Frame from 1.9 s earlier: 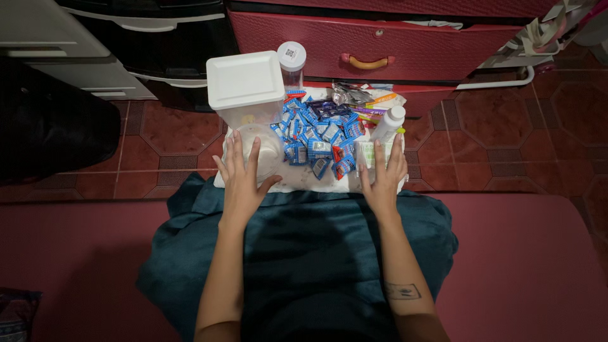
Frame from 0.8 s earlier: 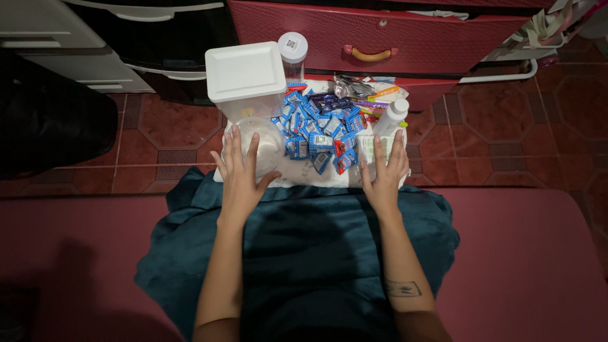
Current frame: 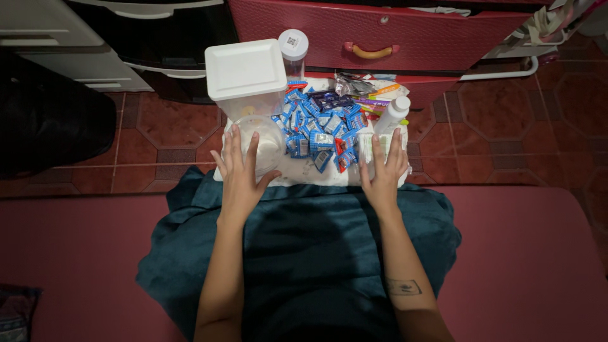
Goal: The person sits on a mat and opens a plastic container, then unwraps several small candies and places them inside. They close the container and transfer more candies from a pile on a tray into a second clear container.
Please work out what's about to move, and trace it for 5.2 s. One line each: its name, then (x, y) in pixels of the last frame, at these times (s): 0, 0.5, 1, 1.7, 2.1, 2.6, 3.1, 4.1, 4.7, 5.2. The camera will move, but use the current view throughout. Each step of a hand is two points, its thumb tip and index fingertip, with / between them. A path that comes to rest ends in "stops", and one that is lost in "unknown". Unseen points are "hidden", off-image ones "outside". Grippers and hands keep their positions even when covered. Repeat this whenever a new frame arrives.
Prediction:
white rectangular lid: (246, 69) (246, 69) (246, 69) (246, 69) (246, 69) (246, 69) (246, 69) (246, 69) (242, 62) (215, 55)
clear rectangular plastic container: (251, 102) (251, 102) (251, 102) (251, 102) (251, 102) (251, 102) (251, 102) (251, 102) (251, 102) (234, 77)
left hand: (281, 175)/(257, 134) (278, 175)/(250, 132) (276, 174)/(243, 132) (275, 174)/(242, 132) (271, 171)/(236, 129) (292, 166)/(257, 113) (292, 148)/(258, 95) (295, 115)/(270, 74) (285, 88)/(271, 76) (241, 74)/(233, 60)
right hand: (362, 162)/(375, 136) (371, 158)/(387, 136) (373, 161)/(384, 139) (369, 164)/(378, 142) (364, 162)/(373, 140) (360, 134)/(379, 104) (363, 139)/(381, 112) (344, 132)/(346, 108) (324, 134)/(325, 114) (244, 101)/(266, 50)

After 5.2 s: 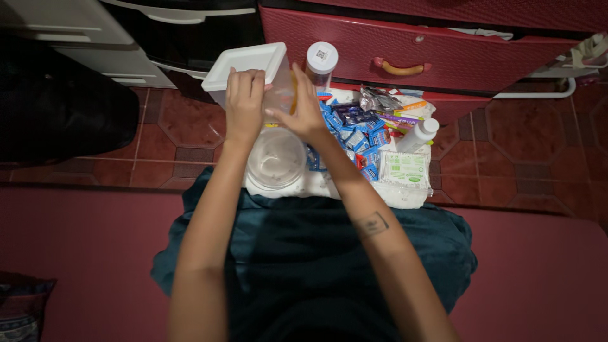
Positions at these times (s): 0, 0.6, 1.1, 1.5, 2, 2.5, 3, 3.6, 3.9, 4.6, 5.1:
white rectangular lid: (245, 66) (246, 56) (337, 68) (368, 95) (363, 106) (337, 95) (263, 139) (271, 149) (273, 154) stops
clear rectangular plastic container: (263, 90) (264, 82) (354, 101) (391, 135) (389, 146) (378, 146) (421, 158) (384, 163) (386, 161) (366, 201) (364, 199)
left hand: (269, 86)/(263, 72) (245, 75)/(243, 65) (348, 114)/(337, 87) (383, 125)/(378, 95) (361, 125)/(360, 109) (302, 90)/(305, 81) (218, 117)/(225, 126) (253, 140)/(232, 147) (282, 161)/(250, 144) (344, 239)/(327, 172) (348, 231)/(323, 168)
right hand: (269, 113)/(297, 63) (265, 111)/(300, 35) (333, 122)/(398, 63) (354, 148)/(419, 103) (349, 163)/(402, 119) (357, 183)/(405, 135) (398, 196)/(480, 168) (365, 203)/(438, 175) (362, 205)/(435, 178) (381, 244)/(404, 183) (378, 112)/(367, 93)

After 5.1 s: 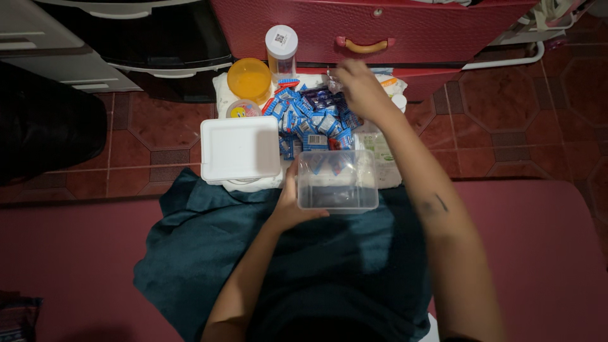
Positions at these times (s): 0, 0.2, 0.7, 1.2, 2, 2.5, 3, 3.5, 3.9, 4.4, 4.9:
clear rectangular plastic container: (337, 181) (336, 183) (339, 186) (343, 200) (323, 210) stops
silver foil strip pack: (340, 80) (339, 78) (345, 81) (361, 173) (331, 196) (330, 191) (344, 199) (344, 210) (349, 194) (352, 205) (353, 210)
left hand: (327, 215)/(297, 155) (328, 217)/(297, 156) (329, 219)/(301, 158) (333, 235)/(314, 177) (310, 190)/(316, 179) (315, 190)/(314, 185) (334, 200)/(328, 187) (339, 203)/(335, 200) (335, 194)/(332, 192) (351, 185)/(349, 177) (363, 178)/(356, 174)
right hand: (345, 92)/(332, 74) (344, 77)/(338, 65) (351, 58)/(350, 53) (378, 154)/(373, 151) (356, 196)/(359, 196) (338, 190)/(334, 181) (337, 192)/(335, 185) (348, 197)/(346, 197) (359, 185)/(355, 174) (370, 176)/(367, 178) (373, 170)/(370, 178)

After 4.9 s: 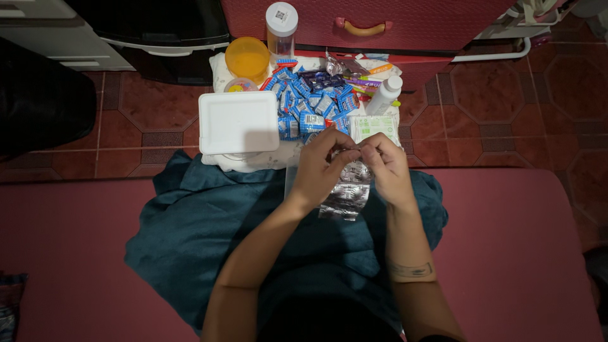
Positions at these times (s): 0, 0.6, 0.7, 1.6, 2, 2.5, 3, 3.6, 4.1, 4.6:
silver foil strip pack: (347, 186) (352, 185) (351, 186) (349, 174) (351, 176) (347, 171) (343, 162) (339, 170) stops
left hand: (358, 154)/(351, 150) (352, 155)/(354, 154) (358, 154)/(353, 151) (348, 152)/(347, 146) (343, 153)/(348, 147) (346, 157)/(341, 152) (331, 155)/(336, 147) (323, 160)/(334, 147) (335, 151)/(334, 146) (328, 160)/(338, 145)
right hand: (367, 147)/(365, 155) (363, 147)/(361, 155) (365, 145)/(362, 153) (358, 145)/(355, 147) (358, 140)/(354, 144) (355, 145)/(351, 146) (350, 145)/(346, 142) (346, 140)/(342, 146) stops

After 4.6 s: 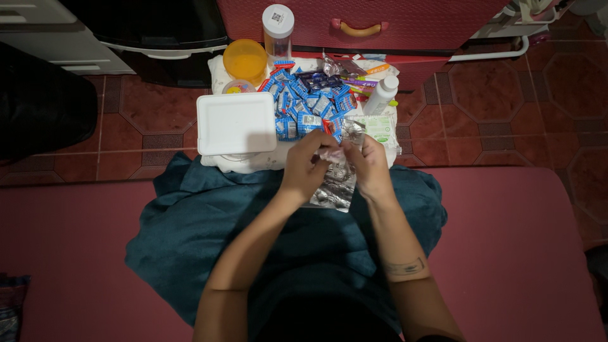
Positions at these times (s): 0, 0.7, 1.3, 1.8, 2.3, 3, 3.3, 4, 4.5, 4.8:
silver foil strip pack: (337, 170) (337, 161) (333, 154) (334, 154) (332, 157) (333, 161) (333, 161) (333, 157) (335, 151) (333, 149)
left hand: (326, 161)/(335, 146) (331, 153)/(330, 148) (325, 150)/(325, 142) (324, 147)/(326, 138) (328, 149)/(327, 143) (327, 157)/(326, 149) (324, 158)/(327, 148) (326, 159)/(325, 151) (321, 155)/(323, 144) (322, 153)/(327, 150)
right hand: (344, 143)/(340, 145) (344, 146)/(336, 140) (339, 148)/(332, 137) (340, 146)/(332, 136) (337, 151)/(331, 138) (340, 158)/(332, 148) (337, 152)/(332, 150) (339, 158)/(332, 148) (341, 144)/(332, 145) (339, 156)/(332, 146)

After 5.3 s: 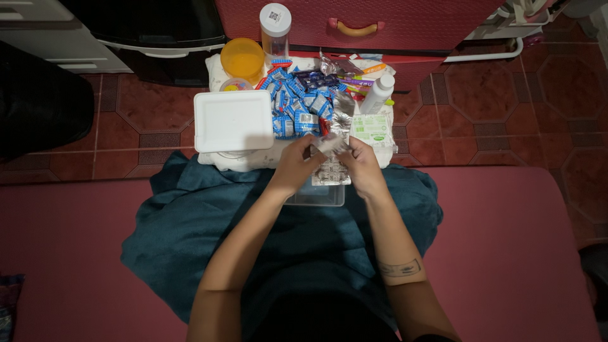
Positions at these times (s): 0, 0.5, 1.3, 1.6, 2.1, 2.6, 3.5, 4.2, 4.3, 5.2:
silver foil strip pack: (333, 147) (333, 144) (334, 158) (336, 163) (336, 165) (334, 167) (325, 185) (327, 186) (328, 186) (332, 167)
left hand: (325, 155)/(324, 150) (322, 158)/(323, 146) (313, 163)/(321, 150) (321, 165)/(322, 153) (319, 167)/(322, 158) (318, 175)/(324, 162) (327, 183)/(319, 166) (322, 182)/(316, 172) (324, 186)/(317, 175) (328, 176)/(317, 192)
right hand: (336, 153)/(330, 144) (335, 142)/(327, 139) (333, 153)/(335, 153) (334, 152)/(334, 150) (331, 160)/(333, 146) (333, 159)/(340, 151) (329, 164)/(328, 160) (327, 175)/(326, 171) (328, 176)/(325, 172) (337, 180)/(332, 141)

